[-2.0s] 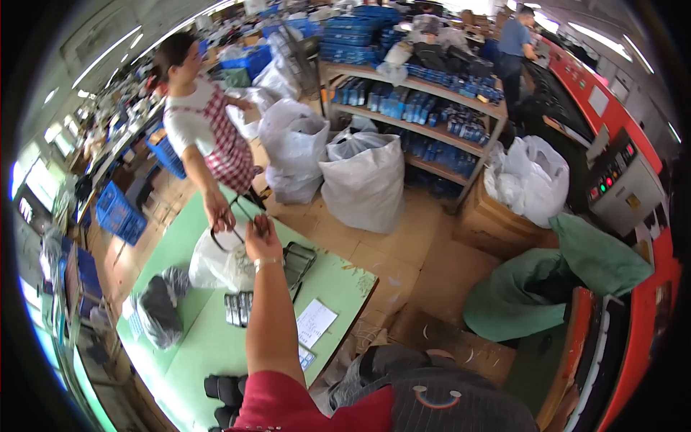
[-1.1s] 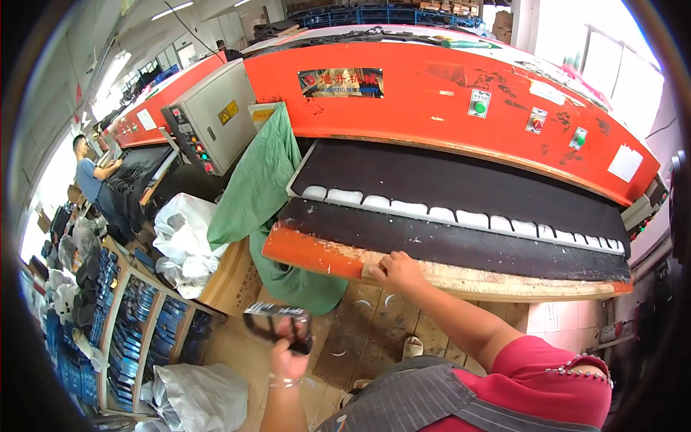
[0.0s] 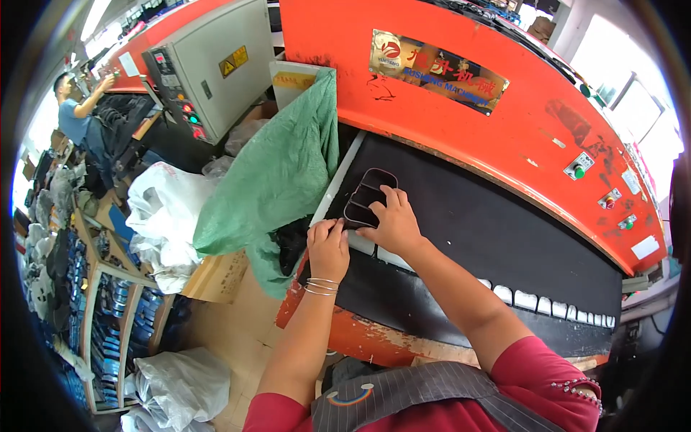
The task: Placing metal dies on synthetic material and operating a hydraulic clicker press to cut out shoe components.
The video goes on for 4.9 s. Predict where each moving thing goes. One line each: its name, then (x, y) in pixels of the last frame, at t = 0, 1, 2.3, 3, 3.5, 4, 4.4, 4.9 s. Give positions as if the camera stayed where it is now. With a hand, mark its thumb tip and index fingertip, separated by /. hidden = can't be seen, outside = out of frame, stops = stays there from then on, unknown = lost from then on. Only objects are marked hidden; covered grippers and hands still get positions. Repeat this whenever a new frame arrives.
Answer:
metal cutting die with crossbars: (369, 198) (400, 187) hidden (384, 177) (400, 197) (461, 214) (436, 196) (426, 198)
orange sliding press table with wooden edge: (432, 319) (432, 319) (479, 265) (445, 319) stops
black cut-out material piece: hidden hidden hidden hidden (373, 188) (390, 194) (382, 182) (367, 186)
left hand: (345, 234)/(341, 221) (354, 225)/(344, 208) (515, 266)/(503, 271) (381, 231)/(376, 220) (372, 195)/(356, 182) (385, 203)/(363, 186) (390, 200)/(368, 183) (366, 191)/(356, 182)
right hand: (361, 234)/(374, 208) (416, 224)/(422, 196) (656, 211)/(658, 186) (363, 210)/(381, 184) (404, 225)/(402, 202) (459, 251)/(471, 230) (433, 232)/(450, 207) (413, 234)/(435, 206)

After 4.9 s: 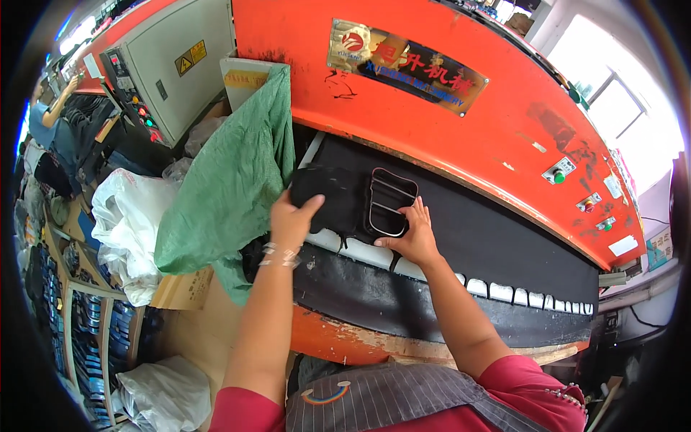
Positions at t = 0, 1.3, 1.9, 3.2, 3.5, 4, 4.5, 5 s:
metal cutting die with crossbars: (391, 203) hidden hidden (394, 194) (403, 179) (418, 210) (427, 209) (489, 210)
orange sliding press table with wooden edge: (410, 319) (410, 319) (462, 276) (419, 314) stops
black cut-out material piece: (324, 197) hidden hidden (337, 185) stops
left hand: (323, 201)/(313, 190) (595, 251)/(588, 245) (500, 286)/(487, 288) (401, 205)/(391, 205) (396, 223)/(387, 199) (388, 229)/(393, 222) (384, 230)/(393, 221) (555, 237)/(552, 229)
right hand: (377, 243)/(401, 211) (630, 243)/(631, 244) (543, 295)/(556, 266) (368, 187)/(360, 183) (411, 163)/(409, 155) (428, 222)/(443, 204) (414, 244)/(427, 226) (619, 248)/(620, 235)

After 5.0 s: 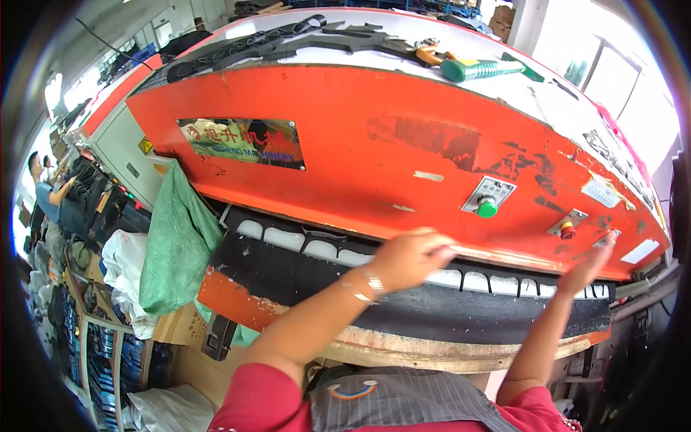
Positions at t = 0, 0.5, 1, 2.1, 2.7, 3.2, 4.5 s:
metal cutting die with crossbars: (324, 234) hidden hidden (320, 238) (353, 243) (353, 239) hidden
orange sliding press table with wooden edge: (399, 324) (423, 311) (382, 302) (352, 339) (352, 339) (352, 339) (410, 298)
left hand: (450, 256)/(450, 246) (440, 279)/(429, 280) (368, 315)/(361, 316) (305, 233)/(299, 232) (335, 273)/(332, 257) (343, 272)/(335, 253) (413, 313)/(400, 317)
right hand: (606, 250)/(608, 229) (580, 264)/(596, 253) (395, 343)/(400, 322) (300, 227)/(299, 230) (375, 239)/(384, 226) (375, 234)/(391, 220) (439, 341)/(438, 314)

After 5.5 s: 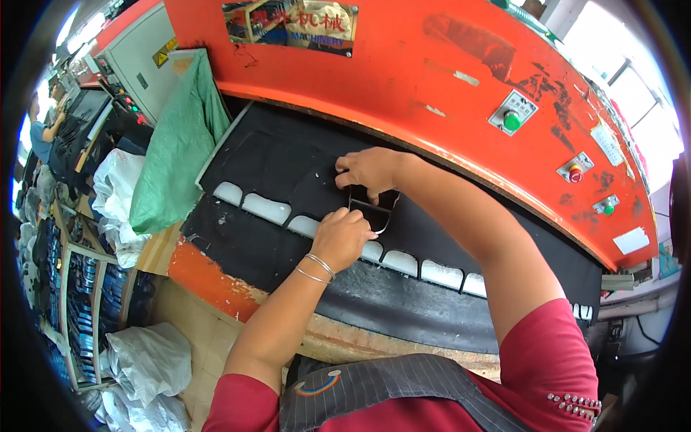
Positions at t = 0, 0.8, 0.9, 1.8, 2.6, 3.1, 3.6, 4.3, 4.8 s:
metal cutting die with crossbars: (373, 205) (416, 212) (414, 214) hidden hidden (426, 188) (424, 220) (451, 213) (495, 196)
orange sliding press table with wooden edge: (378, 311) (378, 311) (378, 311) (378, 311) (425, 271) (391, 314) stops
left hand: (375, 233)/(367, 232) (382, 240)/(385, 224) (381, 241)/(384, 224) (548, 202)/(533, 201) (418, 289)/(407, 287) (429, 226)/(421, 219) (425, 233)/(415, 206) (429, 248)/(426, 228) (453, 212)/(446, 189)
right hand: (362, 197)/(342, 188) (431, 222)/(439, 196) (431, 225)/(440, 201) (644, 240)/(645, 234) (440, 319)/(449, 301) (442, 212)/(436, 192) (403, 199)/(399, 192) (462, 220)/(470, 205) (527, 204)/(519, 198)

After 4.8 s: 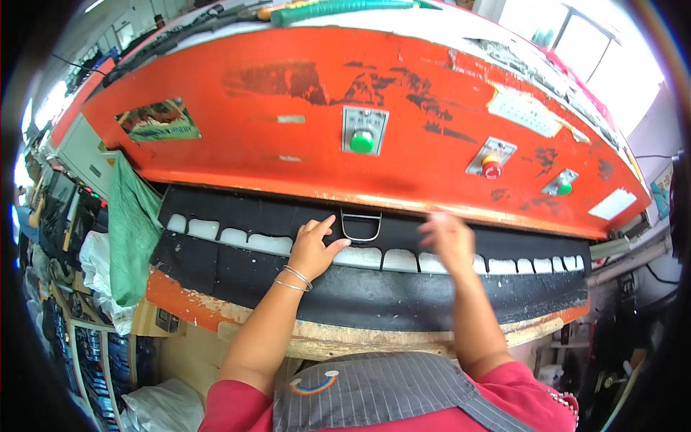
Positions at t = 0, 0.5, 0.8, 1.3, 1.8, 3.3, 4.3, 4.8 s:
metal cutting die with crossbars: (361, 224) (361, 224) (361, 224) (361, 224) (358, 266) (408, 254) (407, 236) (407, 226)
orange sliding press table with wooden edge: (362, 313) (362, 313) (382, 305) (384, 297) (374, 348) (374, 348) (409, 297) (393, 342)
left hand: (346, 242)/(335, 220) (406, 162)/(386, 176) (413, 301)/(398, 306) (400, 321)/(388, 323) (363, 290)/(360, 283) (383, 286)/(375, 272) (401, 324)/(392, 326) (407, 281)/(401, 272)
right hand: (433, 214)/(431, 207) (606, 168)/(619, 163) (443, 323)/(446, 281) (417, 343)/(419, 326) (341, 241)/(321, 239) (413, 290)/(425, 249) (418, 340)/(424, 326) (419, 258)/(412, 243)

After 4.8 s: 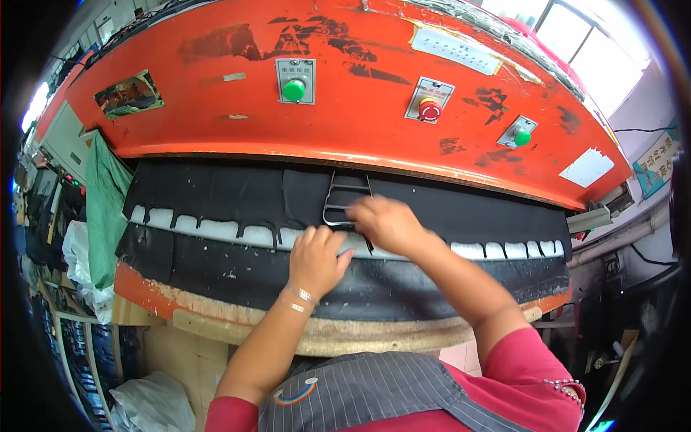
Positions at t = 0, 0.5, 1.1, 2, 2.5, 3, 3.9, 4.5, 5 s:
metal cutting die with crossbars: (347, 198) (344, 207) (390, 216) hidden hidden (398, 210) (394, 243) (428, 202) (429, 232)
orange sliding press table with wooden edge: (340, 308) (340, 308) (340, 308) (340, 308) (386, 238) (372, 337) stops
left hand: (350, 253)/(343, 243) (342, 240)/(314, 208) (379, 256)/(370, 234) (322, 105)/(314, 122) (410, 256)/(398, 260) (407, 268)/(397, 262) (397, 271)/(391, 270) (402, 269)/(398, 252) (409, 266)/(406, 253)
right hand: (361, 229)/(353, 214) (356, 186)/(350, 176) (406, 215)/(416, 199) (536, 111)/(552, 101) (430, 276)/(433, 256) (427, 263)/(420, 246) (384, 237)/(366, 233) (439, 210)/(449, 210) (428, 269)/(439, 241)

